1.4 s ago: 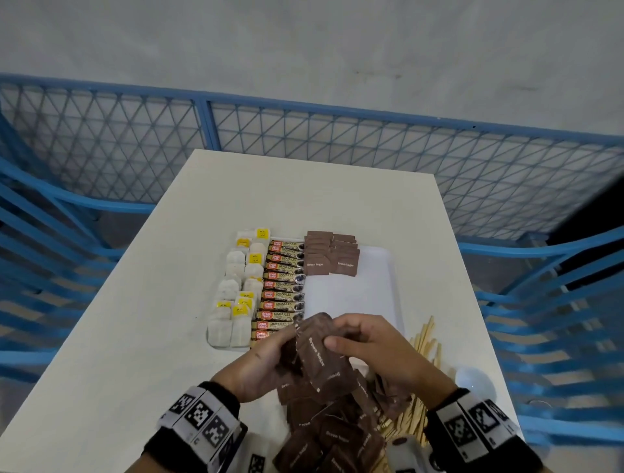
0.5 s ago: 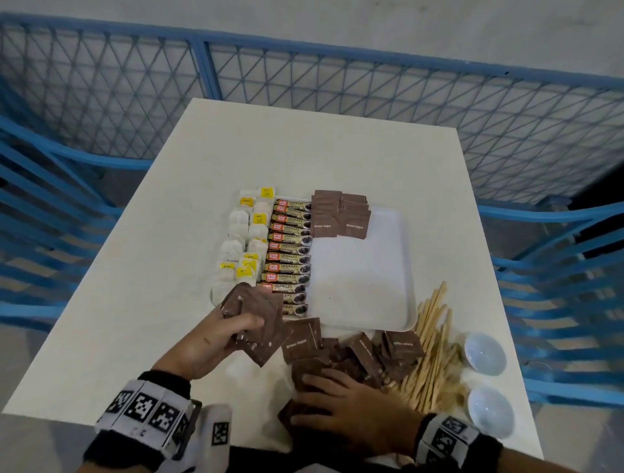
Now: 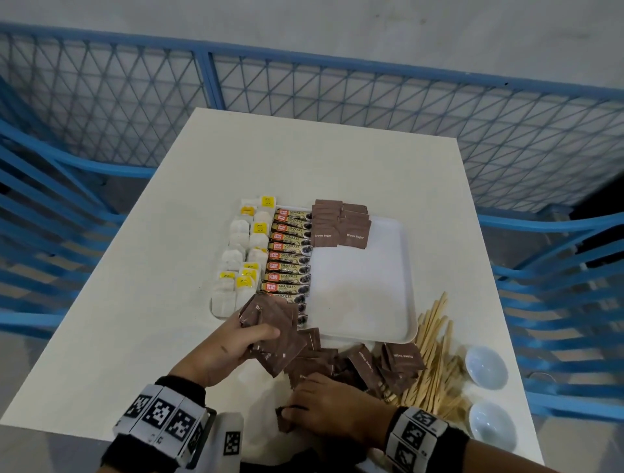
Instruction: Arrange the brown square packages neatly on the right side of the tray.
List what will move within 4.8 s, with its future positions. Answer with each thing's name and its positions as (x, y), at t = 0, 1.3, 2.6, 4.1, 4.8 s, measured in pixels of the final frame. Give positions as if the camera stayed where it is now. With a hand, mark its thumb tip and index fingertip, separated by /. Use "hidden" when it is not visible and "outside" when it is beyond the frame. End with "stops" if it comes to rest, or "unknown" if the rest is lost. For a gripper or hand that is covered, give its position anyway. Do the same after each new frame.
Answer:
stack of brown sugar packets: (272, 331) (279, 299) (262, 292) (262, 289) (267, 286)
brown sugar packet: (288, 417) (301, 294) (351, 232) (339, 215) (339, 215)
brown sugar packet: hidden hidden (272, 276) (323, 239) (325, 240)
left hand: (279, 333)/(292, 303) (299, 304)/(309, 287) (273, 299)/(283, 279) (274, 286)/(279, 267) (277, 281)/(284, 266)
right hand: (302, 418)/(287, 417) (311, 309)/(318, 308) (359, 240)/(371, 233) (334, 250)/(335, 244) (333, 244)/(343, 232)

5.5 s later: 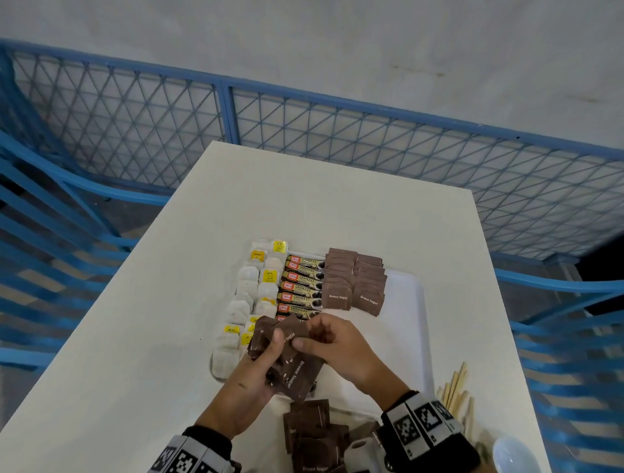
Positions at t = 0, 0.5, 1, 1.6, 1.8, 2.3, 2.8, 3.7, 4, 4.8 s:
stack of brown sugar packets: (286, 356) (283, 361) (281, 362) (289, 363) (294, 375) (301, 384) (300, 379) stops
brown sugar packet: (290, 333) (321, 317) (337, 300) stops
brown sugar packet: hidden hidden hidden (280, 341) (292, 345) (307, 333) (377, 306) (369, 303) (370, 304) hidden
brown sugar packet: hidden hidden hidden hidden hidden hidden hidden (293, 353) (298, 353) (367, 310)
left hand: (280, 329)/(300, 322) (281, 343)/(290, 336) (278, 341)/(288, 333) (289, 344)/(300, 334) (296, 344)/(309, 338) (305, 377)/(318, 356) (303, 377)/(315, 350) (303, 367)/(309, 351) (314, 363)/(313, 345) (304, 368)/(310, 348)
right hand: (293, 342)/(301, 334) (325, 327)/(320, 320) (342, 307)/(349, 305) (304, 323)/(306, 323) (293, 356)/(297, 332) (321, 333)/(321, 337) (379, 315)/(380, 306) (370, 305)/(383, 303) (310, 332)/(321, 342) (362, 322)/(358, 312)

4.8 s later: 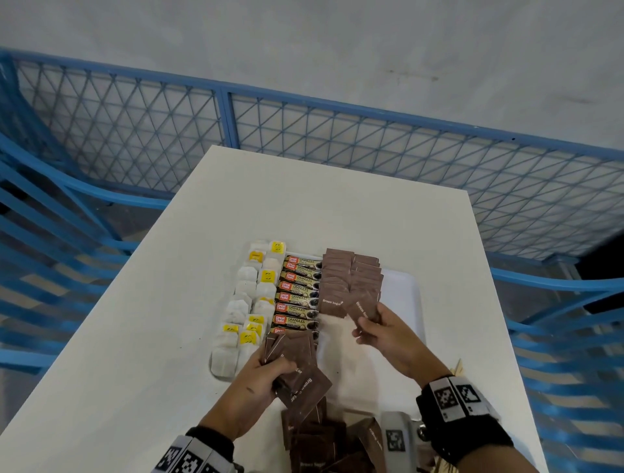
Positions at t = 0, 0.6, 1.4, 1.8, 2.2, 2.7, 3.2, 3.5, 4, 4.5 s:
stack of brown sugar packets: (296, 372) (293, 368) (296, 371) (293, 367) (293, 365) (293, 364) (296, 366) (294, 365) (290, 360) (290, 353)
brown sugar packet: hidden (289, 346) (295, 342) (334, 320) (335, 308) stops
brown sugar packet: hidden hidden hidden hidden hidden (293, 345) (304, 344) (338, 324) (363, 309) (364, 307)
brown sugar packet: hidden hidden hidden hidden hidden hidden hidden (306, 380) (303, 375) (308, 366)
left hand: (300, 364)/(306, 346) (296, 361)/(299, 338) (295, 345)/(308, 334) (290, 362)/(303, 348) (291, 359)/(300, 339) (296, 355)/(298, 333) (301, 352)/(303, 335) (297, 365)/(299, 341) (297, 362)/(294, 337) (296, 356)/(294, 334)
right hand: (358, 321)/(354, 311) (370, 315)/(387, 302) (296, 359)/(313, 353) (338, 330)/(330, 324) (338, 315)/(347, 314) (334, 308)/(348, 312) (308, 353)/(319, 355) (348, 330)/(346, 326) (369, 315)/(375, 315) (354, 312)/(359, 317)

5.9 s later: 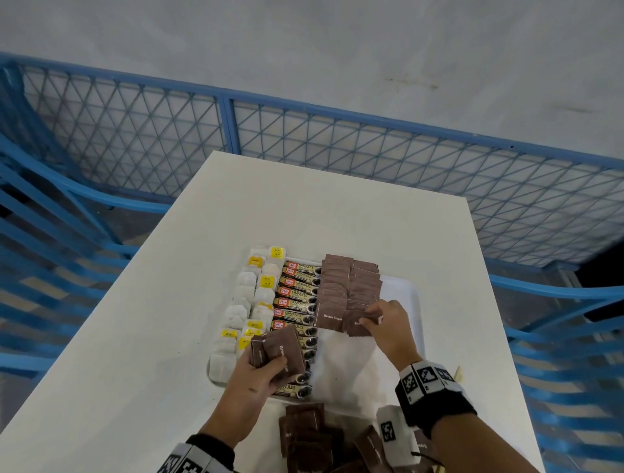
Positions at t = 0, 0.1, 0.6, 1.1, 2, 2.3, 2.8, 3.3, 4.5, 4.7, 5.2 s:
stack of brown sugar packets: (278, 355) (280, 356) (286, 357) (289, 347) hidden hidden (304, 324) (313, 331) hidden hidden hidden
brown sugar packet: (284, 351) (286, 352) (304, 349) (367, 328) (363, 332) (361, 332) (358, 333) hidden hidden hidden hidden
brown sugar packet: hidden hidden hidden (306, 343) (333, 318) (332, 317) (335, 316) hidden hidden hidden hidden
brown sugar packet: hidden hidden hidden hidden hidden hidden hidden (336, 324) (373, 336) (364, 341) (362, 339)
brown sugar packet: hidden hidden hidden hidden hidden hidden hidden (306, 336) (329, 327) stops
left hand: (286, 359)/(288, 339) (289, 362)/(290, 339) (303, 356)/(298, 337) (298, 348)/(299, 336) (322, 315)/(322, 313) (321, 314)/(313, 310) (308, 308)/(325, 308) (317, 321)/(333, 314) (325, 320)/(326, 316) (329, 320)/(328, 314) (327, 313)/(314, 310)
right hand: (362, 320)/(367, 311) (363, 319)/(376, 302) (307, 356)/(314, 360) (372, 336)/(365, 326) (370, 332)/(376, 326) (369, 329)/(376, 320) (358, 323)/(361, 321) (339, 343)/(341, 340) (378, 334)/(377, 328) (365, 338)/(364, 333) (363, 332)/(368, 327)

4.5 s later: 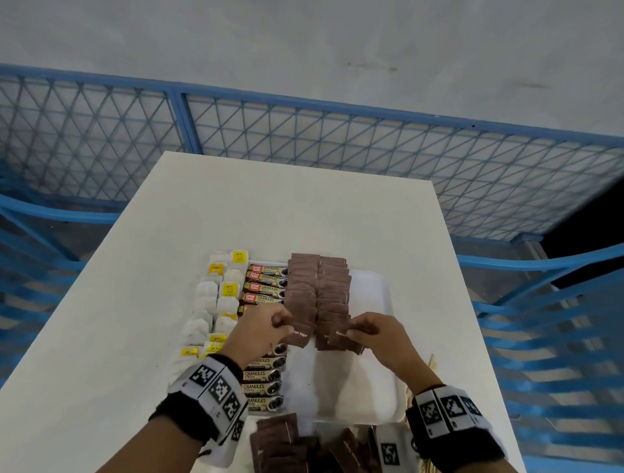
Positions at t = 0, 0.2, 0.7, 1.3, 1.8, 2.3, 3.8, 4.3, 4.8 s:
bunch of brown sugar packets: hidden hidden hidden (280, 449) outside outside (227, 452) (245, 448) (227, 436)
brown sugar packet: hidden hidden hidden hidden hidden hidden (383, 450) (360, 419) (243, 415)
left hand: (292, 325)/(293, 321) (297, 324)/(297, 317) (296, 317)/(282, 314) (292, 383)/(290, 383) outside/(298, 409) outside (239, 466)/(260, 408) (255, 453)/(272, 404) (249, 452)/(254, 382)
right hand: (349, 333)/(347, 327) (336, 339)/(335, 333) (334, 332)/(340, 326) (338, 360)/(336, 360) outside/(322, 434) (325, 472)/(325, 463) (364, 471)/(370, 422) (353, 422)/(353, 402) (251, 404)/(247, 393)

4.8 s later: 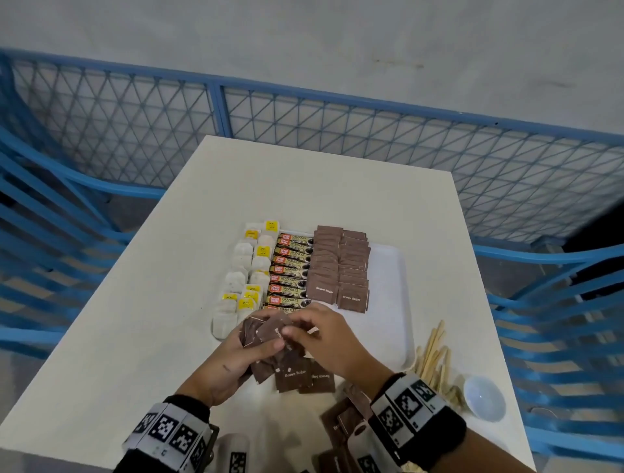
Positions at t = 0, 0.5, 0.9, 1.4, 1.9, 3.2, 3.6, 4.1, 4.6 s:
bunch of brown sugar packets: (268, 343) (246, 337) (260, 337) (270, 322) (273, 318) (252, 317) (253, 316) (256, 315) (267, 323)
brown sugar packet: (279, 334) (254, 330) (267, 330) hidden hidden hidden hidden hidden hidden
pair of brown sugar packets: (305, 376) (293, 375) (300, 358) (284, 311) (280, 306) hidden hidden hidden hidden
left hand: (287, 348)/(287, 313) (260, 340)/(260, 309) (274, 334)/(272, 310) (278, 306)/(293, 293) (287, 316)/(288, 292) (264, 315)/(269, 290) (263, 315)/(269, 292) (269, 314)/(273, 290) (274, 307)/(289, 299)
right hand: (285, 327)/(281, 322) (308, 386)/(295, 356) (309, 359)/(300, 346) (280, 325)/(282, 305) (300, 316)/(306, 291) (336, 298)/(340, 289) (328, 295)/(332, 287) (304, 282)/(308, 288) (272, 322)/(284, 304)

